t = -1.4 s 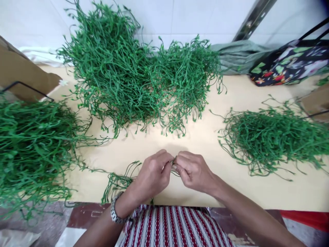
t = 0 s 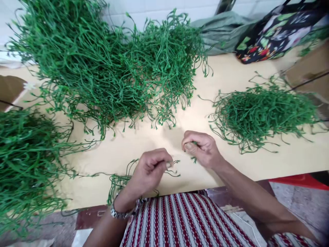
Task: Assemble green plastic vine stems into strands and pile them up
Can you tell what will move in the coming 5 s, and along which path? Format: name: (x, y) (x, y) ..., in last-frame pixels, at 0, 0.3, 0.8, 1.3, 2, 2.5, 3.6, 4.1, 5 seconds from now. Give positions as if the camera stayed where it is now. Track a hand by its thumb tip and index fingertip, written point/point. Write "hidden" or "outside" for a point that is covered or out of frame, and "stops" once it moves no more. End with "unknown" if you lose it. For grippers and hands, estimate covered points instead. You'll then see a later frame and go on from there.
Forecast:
branched green plastic vine sprig: (122, 183) (122, 183) (122, 183) (122, 183) (122, 183) (122, 183) (122, 183) (131, 178) (142, 169)
thin green plastic stem: (172, 169) (167, 151) (162, 151) (164, 152) (167, 161) (158, 156) (159, 145) (158, 137) (179, 145)
small bunch of green plastic stems: (194, 149) (193, 140) (174, 153) (179, 155) (174, 160) (180, 148) (174, 152) (185, 144) (188, 150)
left hand: (168, 157)/(171, 164) (164, 150)/(166, 150) (166, 150)/(166, 147) (172, 162)/(167, 157) (170, 165)/(163, 172) (165, 163)/(165, 161) (164, 145)/(163, 150) (166, 137)/(168, 140) (151, 185)/(155, 183)
right hand: (179, 148)/(181, 157) (185, 138)/(182, 145) (165, 157)/(164, 153) (168, 156)/(168, 156) (170, 161)/(175, 167) (169, 149)/(168, 155) (166, 151)/(169, 160) (177, 146)/(174, 149) (174, 152)/(175, 152)

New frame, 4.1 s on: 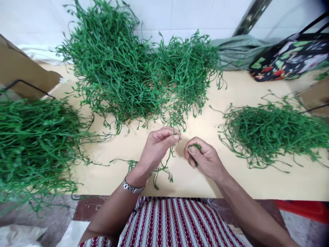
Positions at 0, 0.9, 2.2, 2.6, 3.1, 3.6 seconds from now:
branched green plastic vine sprig: (147, 169) (152, 166) (151, 151) (158, 149) (159, 151) (162, 154)
thin green plastic stem: (174, 137) (190, 148) hidden hidden hidden hidden
small bunch of green plastic stems: (196, 148) (198, 154) (166, 152) (171, 153) (169, 158) (174, 162)
left hand: (181, 137)/(183, 141) (159, 182)/(163, 181) (152, 161)/(149, 162) (156, 161)/(155, 161) (157, 161)/(156, 162) (161, 165)/(161, 170)
right hand: (189, 148)/(185, 151) (185, 154)/(185, 155) (159, 157)/(153, 151) (160, 159)/(156, 156) (162, 162)/(160, 161) (166, 165)/(163, 166)

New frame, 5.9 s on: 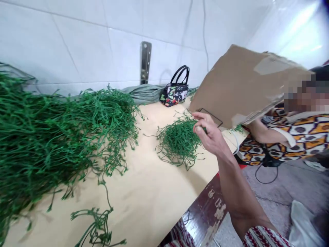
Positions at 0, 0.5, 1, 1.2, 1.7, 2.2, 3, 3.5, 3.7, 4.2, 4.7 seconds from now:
branched green plastic vine sprig: hidden hidden (99, 224) (91, 226) (92, 240) outside (91, 237) (91, 231) (92, 231) (93, 230) (99, 224)
small bunch of green plastic stems: (203, 128) (186, 129) hidden hidden hidden hidden hidden hidden hidden hidden hidden
right hand: (197, 127)/(194, 132) (184, 127)/(182, 125) (160, 162)/(151, 162) outside outside outside outside outside outside outside outside

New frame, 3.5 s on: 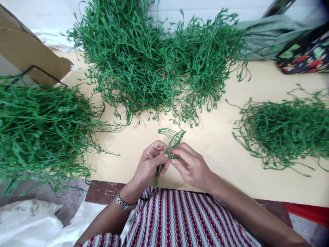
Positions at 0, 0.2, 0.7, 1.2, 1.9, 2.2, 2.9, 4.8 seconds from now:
branched green plastic vine sprig: (172, 144) (171, 144) (172, 145) (174, 144) (171, 150) (169, 157) (172, 144) (200, 123)
left hand: (170, 153)/(166, 152) (171, 156)/(167, 153) (174, 157)/(168, 157) (168, 161)/(169, 164) (173, 168)/(171, 179) (176, 178)/(166, 187) (175, 162)/(175, 161) (208, 140)/(192, 135)
right hand: (174, 160)/(168, 157) (176, 159)/(170, 160) (174, 159)/(171, 158) (171, 163)/(171, 160) (179, 167)/(178, 173) (179, 179)/(181, 184) (180, 157)/(177, 154) (204, 146)/(204, 151)

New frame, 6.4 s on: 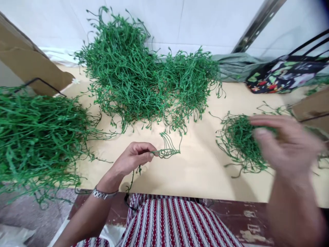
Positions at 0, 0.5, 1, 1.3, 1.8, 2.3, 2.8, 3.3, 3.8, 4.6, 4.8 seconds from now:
branched green plastic vine sprig: (164, 150) (163, 167) (163, 165) (161, 168) (160, 171) (163, 172) (159, 167) (159, 169) (166, 171) (166, 180) (153, 185)
small bunch of green plastic stems: hidden hidden hidden hidden (178, 172) (177, 168) (176, 163) (178, 164) (181, 162) (176, 180) (182, 172)
left hand: (155, 155)/(158, 157) (158, 170)/(164, 156) (164, 165)/(169, 161) (165, 166)/(169, 165) (163, 171)/(169, 171) (161, 170)/(165, 176) (170, 166)/(171, 164) (168, 166)/(164, 169) (169, 167)/(168, 169) (163, 177)/(161, 190) (168, 172)/(168, 180)
right hand: (229, 144)/(230, 124) (167, 172)/(167, 169) (166, 168)/(165, 164) (167, 170)/(165, 163) (169, 171)/(169, 172) (173, 172)/(171, 176) (166, 170)/(163, 156) (168, 169)/(165, 165) (170, 165)/(169, 166) (177, 175)/(181, 184) (179, 170)/(183, 177)

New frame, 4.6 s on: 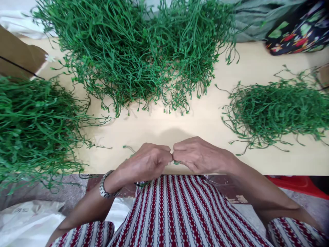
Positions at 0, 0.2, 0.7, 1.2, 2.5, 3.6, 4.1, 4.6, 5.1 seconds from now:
branched green plastic vine sprig: (167, 163) (153, 170) (161, 147) (163, 152) (162, 144) (170, 161) (167, 143) (167, 142) (171, 142)
small bunch of green plastic stems: (177, 162) (183, 155) (175, 141) (174, 151) (175, 143) (178, 161) (179, 139) stops
left hand: (164, 160)/(162, 173) (168, 155)/(168, 164) (167, 141)/(164, 142) (166, 154)/(166, 160) (168, 144)/(165, 142) (164, 156)/(165, 160) (170, 138)/(166, 138) (170, 133)/(165, 135) (171, 136)/(168, 136)
right hand: (178, 157)/(183, 166) (180, 152)/(185, 159) (164, 146)/(164, 145) (174, 153)/(174, 157) (168, 147)/(165, 142) (183, 154)/(182, 160) (174, 141)/(172, 143) (171, 139)/(167, 137) (173, 141)/(171, 146)

